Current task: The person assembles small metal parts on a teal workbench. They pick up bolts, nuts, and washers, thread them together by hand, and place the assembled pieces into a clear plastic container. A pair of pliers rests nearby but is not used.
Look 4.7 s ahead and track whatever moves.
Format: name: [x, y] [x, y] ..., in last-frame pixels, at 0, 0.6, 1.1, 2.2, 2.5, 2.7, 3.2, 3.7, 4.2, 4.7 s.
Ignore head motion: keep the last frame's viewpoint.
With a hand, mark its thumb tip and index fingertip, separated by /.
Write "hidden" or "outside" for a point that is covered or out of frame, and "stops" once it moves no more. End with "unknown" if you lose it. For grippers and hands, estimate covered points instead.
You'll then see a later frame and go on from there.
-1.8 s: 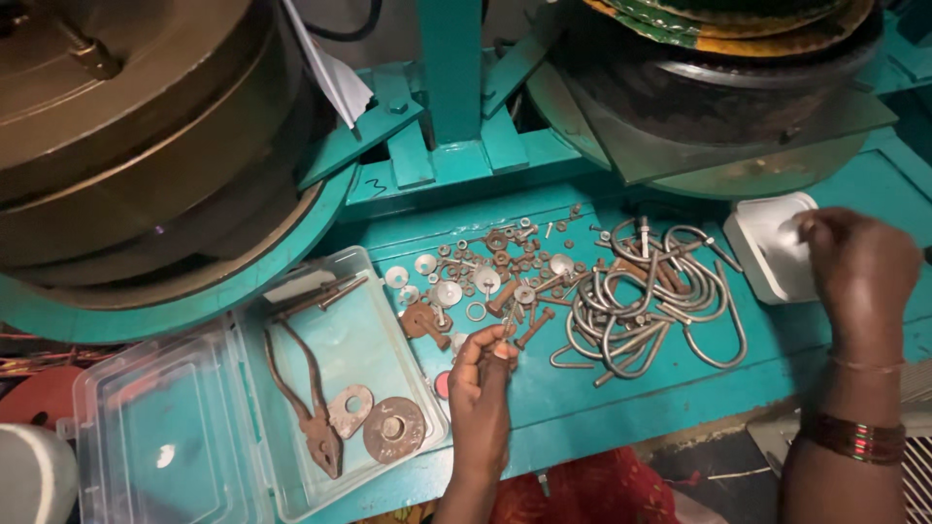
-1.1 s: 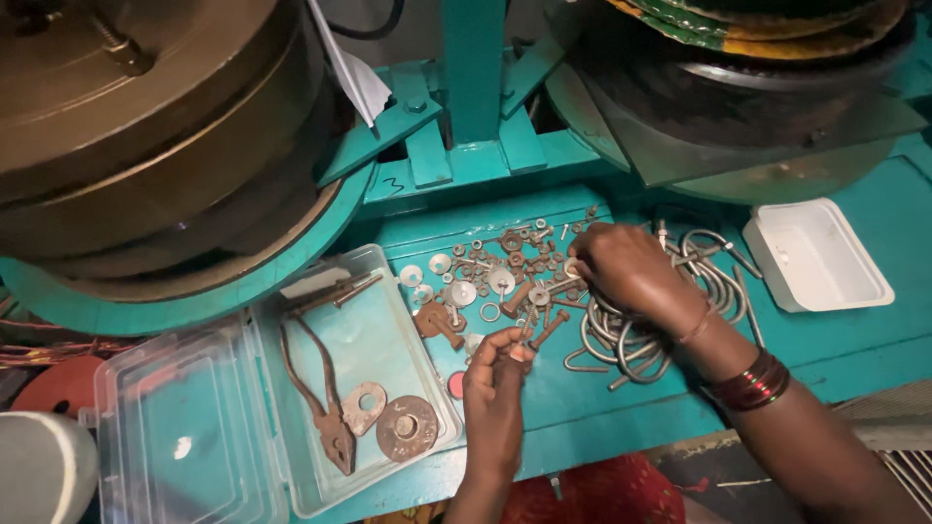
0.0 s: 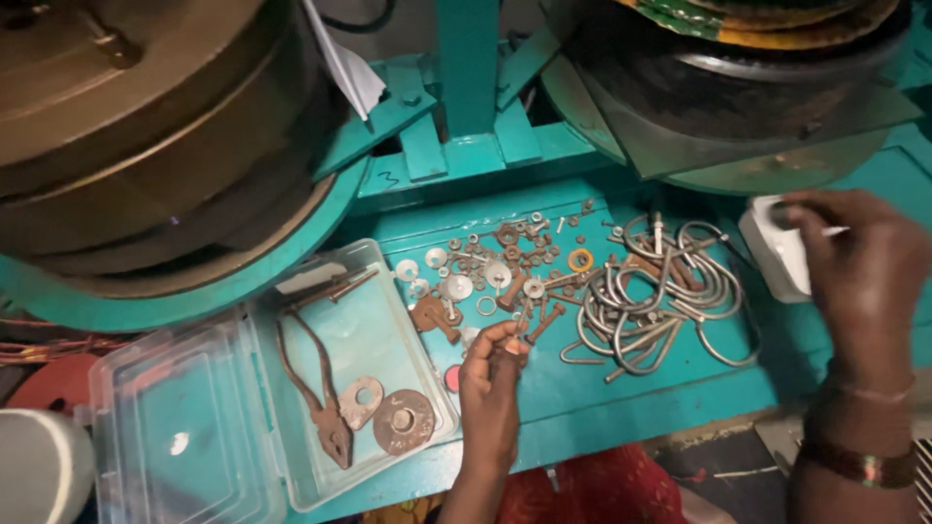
long thin bolt: [521, 325] [526, 333] [556, 358] [493, 317] [499, 316] [497, 319] [500, 332] [491, 325] [478, 320] [474, 322]
rusty round washer: [783, 215] [788, 267] stops
silver washer: [435, 258] [435, 258] [427, 262] [500, 275] [494, 283] [495, 290] [495, 319] hidden hidden hidden
silver washer: [406, 269] [406, 269] [406, 269] [406, 269] [406, 269] [406, 269] [406, 269] [406, 269] [396, 274] [451, 262]
left hand: [511, 347]/[520, 331] [517, 353]/[526, 333] [531, 380]/[547, 364] [492, 344]/[493, 322] [496, 347]/[499, 325] [496, 346]/[497, 324] [498, 348]/[494, 324] [485, 345]/[512, 354] [475, 346]/[498, 343] [475, 342]/[496, 332]
right hand: [791, 218]/[788, 209] [593, 257]/[590, 245] [435, 270]/[428, 264] [510, 268]/[492, 265] [509, 285]/[489, 278] [509, 294]/[491, 284] [512, 327]/[495, 321] [497, 280]/[487, 272] [402, 282]/[395, 267] [463, 262]/[453, 255]

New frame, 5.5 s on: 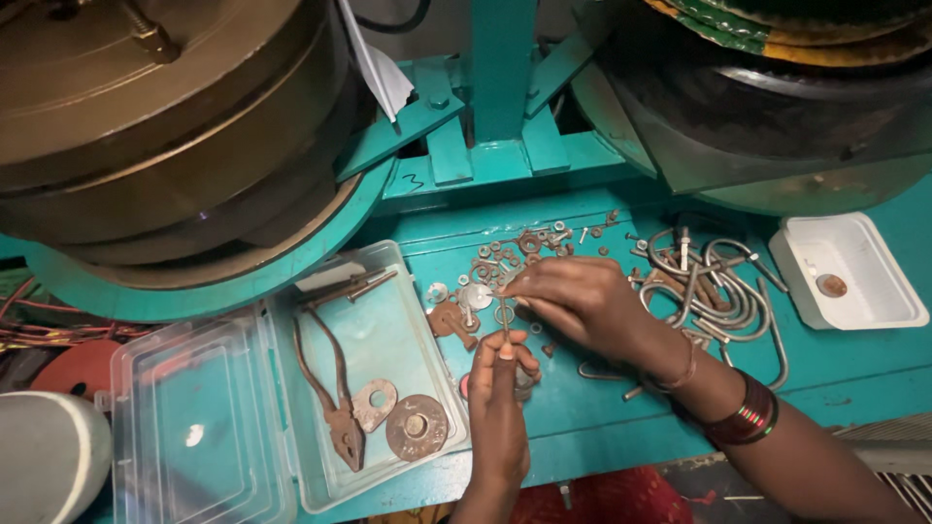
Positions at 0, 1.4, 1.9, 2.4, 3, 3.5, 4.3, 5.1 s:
long thin bolt: [507, 326] [567, 359] [567, 355] [566, 355] [534, 328] [509, 320] [577, 360] [516, 324]
silver washer: [437, 293] [437, 293] [437, 293] [437, 293] [482, 277] [511, 288] hidden hidden
rusty bolt with wide washer: [449, 320] [457, 319] [475, 247] stops
left hand: [506, 346]/[523, 336] [555, 376]/[569, 374] [556, 371]/[570, 370] [555, 373]/[571, 374] [524, 352]/[548, 357] [508, 347]/[532, 342] [563, 379]/[575, 357] [509, 347]/[524, 338]
right hand: [524, 308]/[510, 291] [464, 311]/[458, 300] [488, 237]/[493, 229] [455, 278]/[449, 265] [491, 277]/[477, 272] [525, 287]/[505, 279] [501, 306]/[490, 288] [526, 282]/[511, 268]

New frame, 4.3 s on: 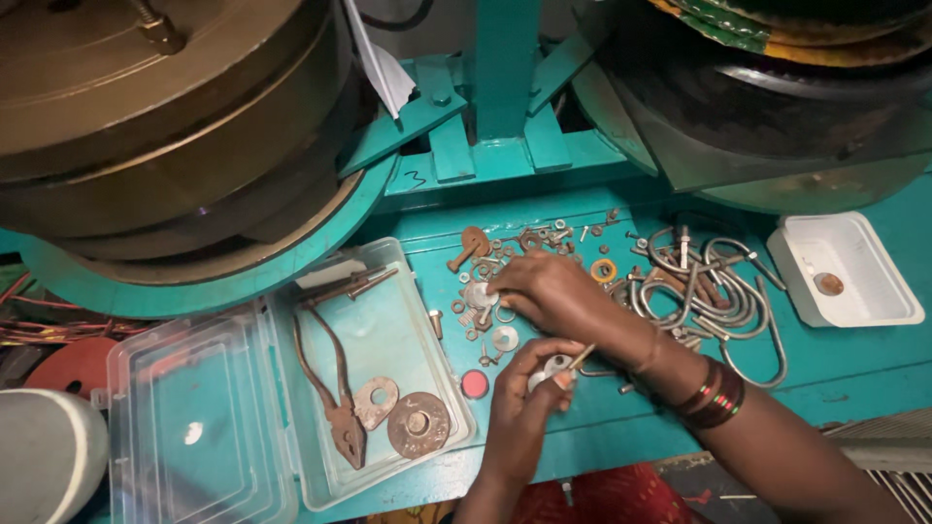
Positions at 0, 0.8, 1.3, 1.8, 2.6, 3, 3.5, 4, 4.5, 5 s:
long thin bolt: [580, 358] [517, 323] [512, 322] [518, 330] [532, 336] [560, 348] [515, 324] [510, 327] [513, 358] [536, 354]
large silver washer: hidden [516, 277] [510, 294] [512, 335] hidden hidden hidden hidden hidden hidden
small gray washer: hidden hidden hidden hidden hidden hidden [514, 293] [509, 302] [509, 332] hidden
left hand: [565, 377]/[577, 354] [511, 345]/[526, 336] [508, 343]/[522, 334] [509, 344]/[515, 329] [537, 352]/[552, 349] [554, 370]/[566, 352] [515, 350]/[537, 341] [506, 349]/[525, 326] [487, 348]/[501, 307] [533, 349]/[552, 353]
right hand: [502, 304]/[491, 286] [529, 280]/[513, 266] [523, 302]/[504, 283] [551, 341]/[515, 314] [499, 300]/[489, 288] [495, 303]/[490, 292] [525, 298]/[509, 284] [528, 310]/[508, 297] [550, 346]/[531, 339] [524, 280]/[511, 273]

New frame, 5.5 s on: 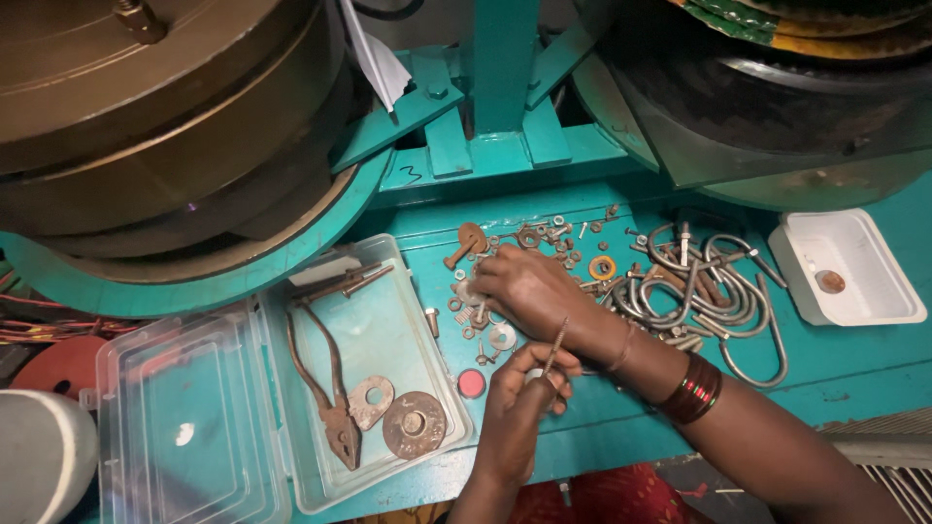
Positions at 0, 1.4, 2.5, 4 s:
long thin bolt: [555, 348] [508, 342] [518, 319] [531, 344]
left hand: [552, 379]/[570, 366] [500, 340]/[513, 319] [515, 346]/[538, 353] [518, 349]/[538, 360]
right hand: [487, 309]/[475, 292] [523, 332]/[506, 324] [503, 284]/[502, 276] [490, 300]/[481, 285]

